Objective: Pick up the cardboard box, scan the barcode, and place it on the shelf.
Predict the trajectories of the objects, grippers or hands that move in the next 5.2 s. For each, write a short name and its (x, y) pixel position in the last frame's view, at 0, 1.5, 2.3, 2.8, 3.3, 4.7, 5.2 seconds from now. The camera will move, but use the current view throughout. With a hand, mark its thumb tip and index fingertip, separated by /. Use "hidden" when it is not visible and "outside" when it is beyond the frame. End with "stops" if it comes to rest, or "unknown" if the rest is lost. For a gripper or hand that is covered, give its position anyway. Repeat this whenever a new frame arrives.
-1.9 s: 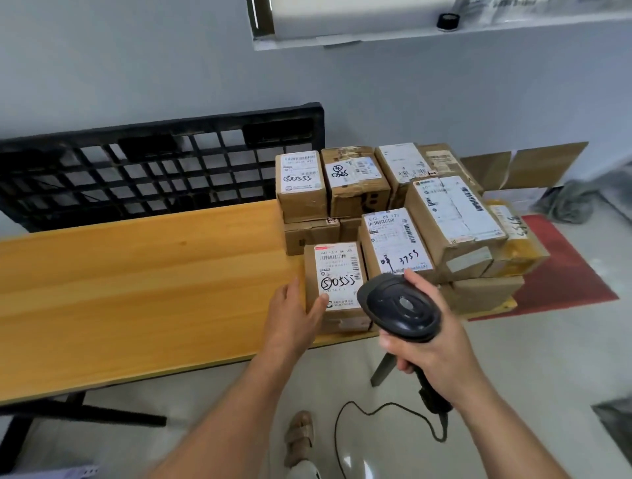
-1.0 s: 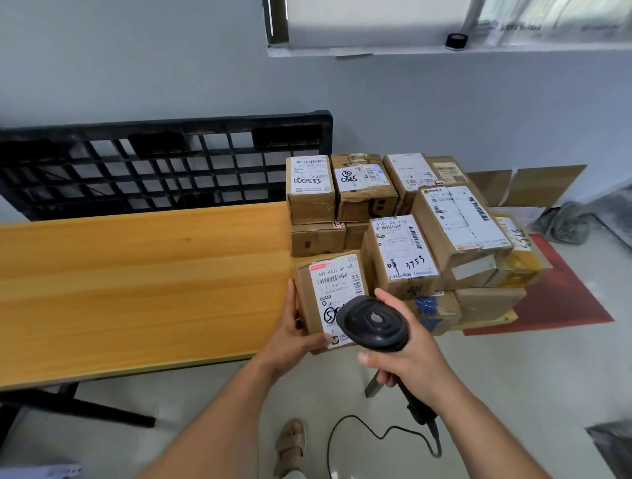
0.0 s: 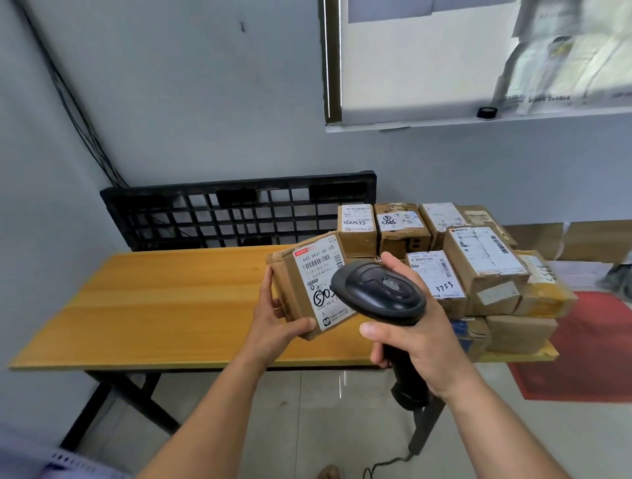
black handheld barcode scanner: (381, 296) (212, 341) outside hidden hidden outside (369, 394)
cardboard box marked 0555: (311, 283) (118, 338) hidden hidden hidden hidden hidden
left hand: (316, 324)/(271, 265) (139, 385)/(72, 328) unknown
right hand: (361, 335)/(379, 254) (179, 406)/(206, 283) unknown

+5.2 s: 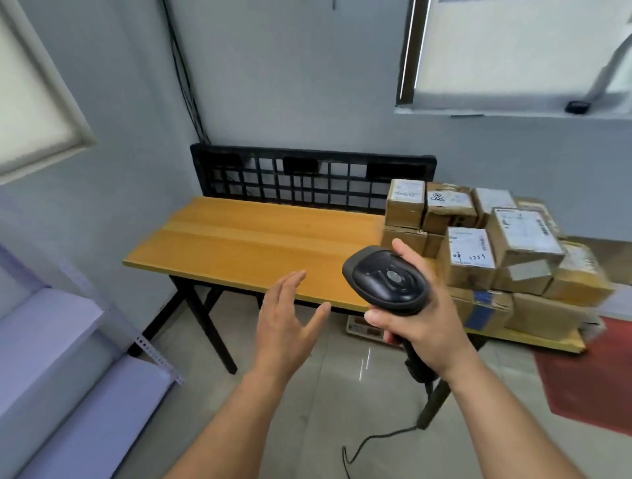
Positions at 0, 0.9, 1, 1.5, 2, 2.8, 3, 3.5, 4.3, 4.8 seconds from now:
black handheld barcode scanner: (387, 283) (551, 257) (535, 261) (501, 276) (497, 252) (445, 275) (406, 268) (171, 261) outside outside
cardboard box marked 3753: (467, 257) (467, 257) (467, 257) (462, 253) (434, 243) (368, 253) (333, 252) (135, 245) outside outside
left hand: (325, 302)/(304, 269) (468, 234)/(450, 219) (463, 242)/(440, 230) (470, 276)/(441, 238) (435, 280)/(411, 223) (376, 298)/(340, 230) (338, 297)/(300, 230) (137, 297)/(76, 234) outside outside
right hand: (366, 324)/(389, 242) (515, 279)/(567, 227) (504, 282)/(548, 233) (477, 296)/(506, 253) (472, 274)/(505, 224) (422, 311)/(444, 239) (373, 305)/(407, 227) (142, 314)/(176, 216) outside outside

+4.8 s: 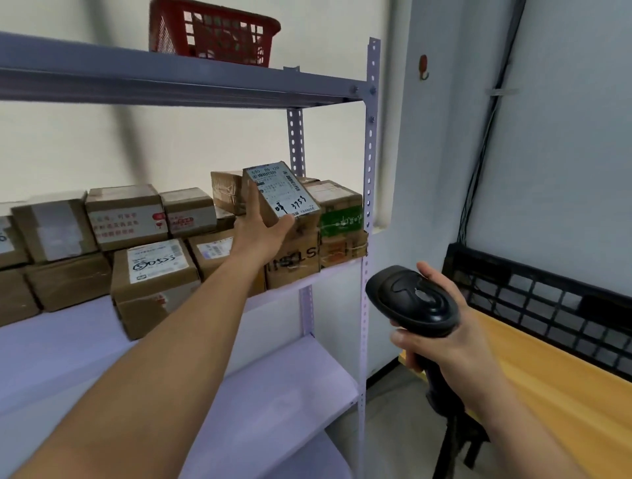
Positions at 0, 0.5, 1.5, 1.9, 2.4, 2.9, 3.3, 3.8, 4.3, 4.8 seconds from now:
black handheld barcode scanner: (414, 303) (436, 305) outside outside hidden hidden hidden hidden hidden hidden
cardboard box marked 3753: (281, 198) (288, 209) stops
left hand: (289, 211)/(248, 175) (299, 222)/(270, 193) (431, 429)/(407, 379) outside/(541, 452) outside unknown
right hand: (384, 347)/(413, 265) (415, 343)/(435, 270) outside/(594, 447) outside unknown

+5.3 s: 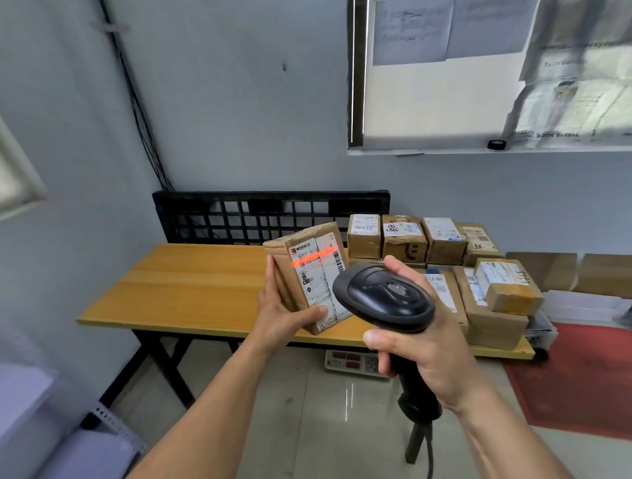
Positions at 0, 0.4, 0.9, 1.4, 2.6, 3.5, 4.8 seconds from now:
black handheld barcode scanner: (385, 300) (246, 313) outside outside outside outside (402, 372)
tall cardboard box with white side sticker: (311, 277) (194, 285) outside outside outside outside hidden
left hand: (331, 313)/(271, 250) (217, 323)/(159, 258) (13, 374)/outside outside outside outside (329, 377)/(303, 335)
right hand: (366, 345)/(381, 260) (212, 367)/(249, 269) outside outside outside outside (371, 411)/(407, 323)

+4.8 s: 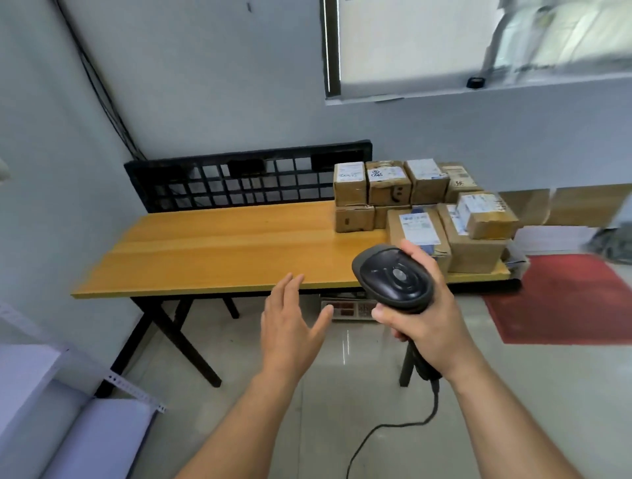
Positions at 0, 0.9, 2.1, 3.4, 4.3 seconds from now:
black handheld barcode scanner: (394, 281) (521, 206) (517, 203) (426, 246) outside
small box with yellow tape: (486, 214) (486, 214) (449, 189) (332, 227) outside
left hand: (329, 303)/(300, 270) (458, 213)/(440, 192) (436, 192)/(434, 175) (312, 241)/(303, 214) outside
right hand: (370, 316)/(396, 241) (497, 226)/(531, 182) (504, 224)/(515, 180) (424, 288)/(411, 210) outside

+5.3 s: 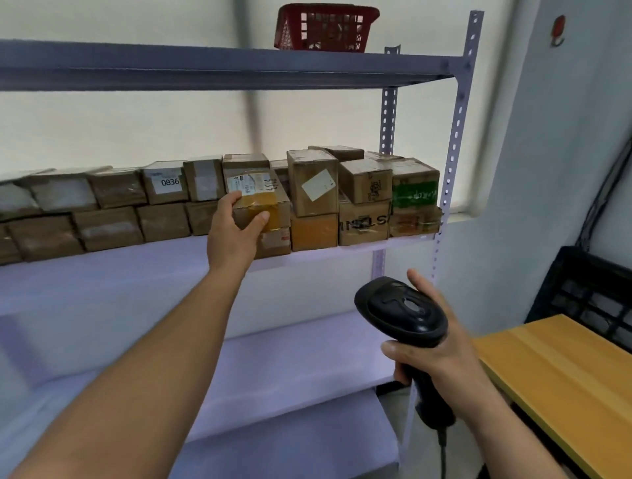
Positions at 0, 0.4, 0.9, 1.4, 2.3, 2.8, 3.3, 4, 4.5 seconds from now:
black handheld barcode scanner: (402, 313) (407, 291) (411, 318) outside hidden hidden hidden hidden hidden
small box with yellow tape: (259, 201) (273, 197) (271, 199) (271, 199) hidden hidden hidden hidden hidden
left hand: (262, 209)/(239, 189) (270, 200)/(251, 186) (284, 236)/(255, 204) (344, 446)/(325, 395) outside unknown
right hand: (382, 357)/(405, 273) (385, 327)/(407, 257) (390, 357)/(412, 276) outside unknown

